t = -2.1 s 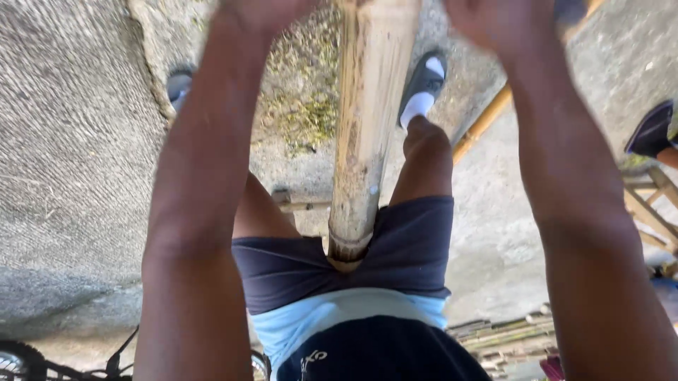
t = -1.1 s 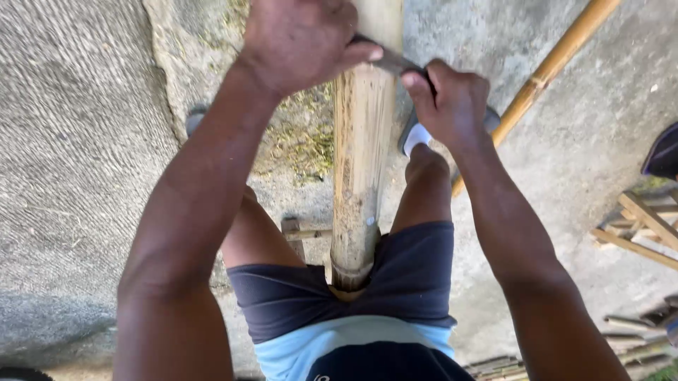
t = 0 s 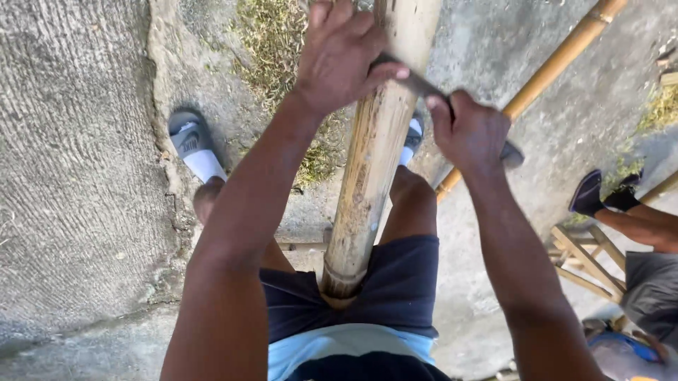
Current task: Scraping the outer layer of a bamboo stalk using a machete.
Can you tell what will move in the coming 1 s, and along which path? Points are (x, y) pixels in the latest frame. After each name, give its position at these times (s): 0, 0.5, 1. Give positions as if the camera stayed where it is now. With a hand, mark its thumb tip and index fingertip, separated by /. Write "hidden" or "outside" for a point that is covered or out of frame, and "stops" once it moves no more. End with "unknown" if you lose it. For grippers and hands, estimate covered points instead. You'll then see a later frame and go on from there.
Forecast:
dark-bladed machete: (422, 87) (424, 68) (417, 79)
left hand: (410, 58)/(384, 32) (401, 74)/(375, 51) unknown
right hand: (434, 77)/(451, 94) (431, 90)/(448, 107) (419, 97)/(441, 114)

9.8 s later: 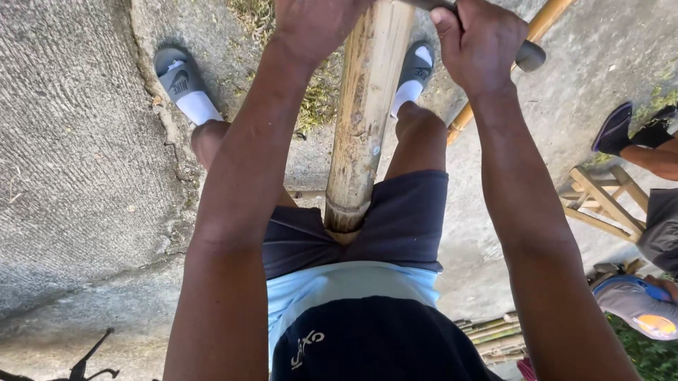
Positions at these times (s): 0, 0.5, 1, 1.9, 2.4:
dark-bladed machete: (434, 4) (397, 105) (401, 64) outside (407, 121)
right hand: (440, 16)/(459, 28) (410, 100)/(433, 113) (408, 68)/(429, 86) (442, 10)/(454, 16) (414, 119)/(442, 131)

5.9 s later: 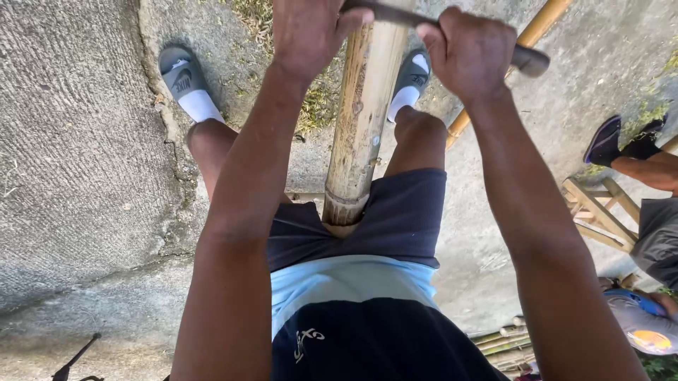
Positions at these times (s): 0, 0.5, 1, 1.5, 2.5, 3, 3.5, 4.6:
dark-bladed machete: (413, 19) (387, 151) (521, 26) (403, 42) (392, 125) (388, 159) outside (389, 38)
left hand: (376, 21)/(346, 7) (357, 150)/(334, 137) (373, 1)/(346, 2) (376, 40)/(350, 23) unknown
right hand: (423, 28)/(446, 42) (393, 152)/(415, 159) unknown

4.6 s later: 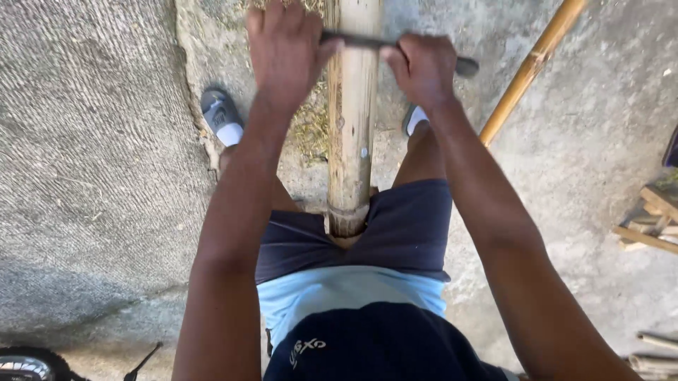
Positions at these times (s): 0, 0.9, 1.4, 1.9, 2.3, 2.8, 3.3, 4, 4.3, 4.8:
dark-bladed machete: (369, 43) (379, 17) (385, 68) (373, 174) (385, 28) (384, 149) (393, 145) (407, 139) (407, 14) (390, 46)
right hand: (383, 44)/(405, 56) (400, 27)/(415, 42) (399, 69)/(416, 83) (386, 172)/(404, 176) (397, 40)/(424, 52) (392, 146)/(420, 150) unknown

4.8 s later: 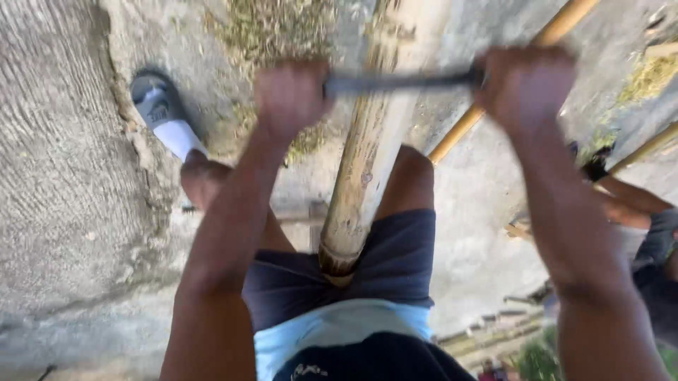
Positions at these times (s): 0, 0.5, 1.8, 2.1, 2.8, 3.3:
dark-bladed machete: (415, 81) (410, 112) (412, 82) (462, 26) (417, 5) outside
thick pale scraped bamboo stalk: (381, 116) (381, 116) (381, 116) (381, 116) (387, 83) (390, 88)
left hand: (335, 71)/(325, 77) (339, 95)/(320, 108) (334, 70)/(328, 64) (349, 58)/(335, 19) (378, 59)/(369, 34) (392, 61)/(378, 47)
right hand: (489, 75)/(493, 73) (472, 85)/(477, 101) (467, 77)/(471, 92) (468, 47)/(468, 64) outside outside

